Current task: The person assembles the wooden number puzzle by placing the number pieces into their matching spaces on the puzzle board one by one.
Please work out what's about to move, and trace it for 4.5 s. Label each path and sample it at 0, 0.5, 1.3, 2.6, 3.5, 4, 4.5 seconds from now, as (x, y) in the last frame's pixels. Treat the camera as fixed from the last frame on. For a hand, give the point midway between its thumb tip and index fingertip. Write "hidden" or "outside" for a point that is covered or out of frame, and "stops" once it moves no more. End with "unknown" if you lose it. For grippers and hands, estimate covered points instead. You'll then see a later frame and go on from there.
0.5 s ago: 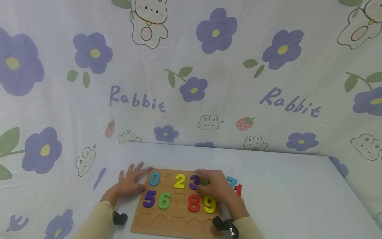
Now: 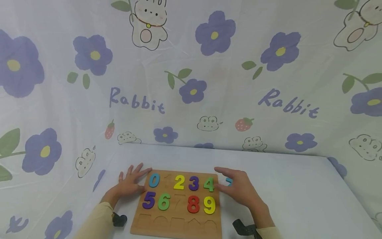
red number 1 piece: (238, 191) (238, 191) (238, 191) (225, 177) (176, 169) (170, 177) (169, 180)
right hand: (215, 171) (237, 175) (240, 182) (225, 170) (179, 163) (173, 170) (171, 174)

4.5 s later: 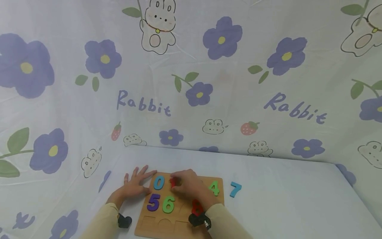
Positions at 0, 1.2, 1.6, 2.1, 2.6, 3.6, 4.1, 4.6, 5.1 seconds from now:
light blue number 7 piece: (236, 189) (236, 189) (236, 189) (236, 189) (236, 189) (237, 188) (237, 187) (236, 184) (224, 185)
right hand: (176, 176) (195, 167) (214, 167) (236, 174) (239, 178) (234, 181) (235, 180) (234, 177) (221, 178)

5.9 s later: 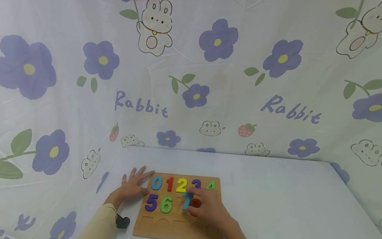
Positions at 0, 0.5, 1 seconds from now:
light blue number 7 piece: (187, 200) (182, 204) (181, 205)
right hand: (189, 192) (183, 197) (185, 196)

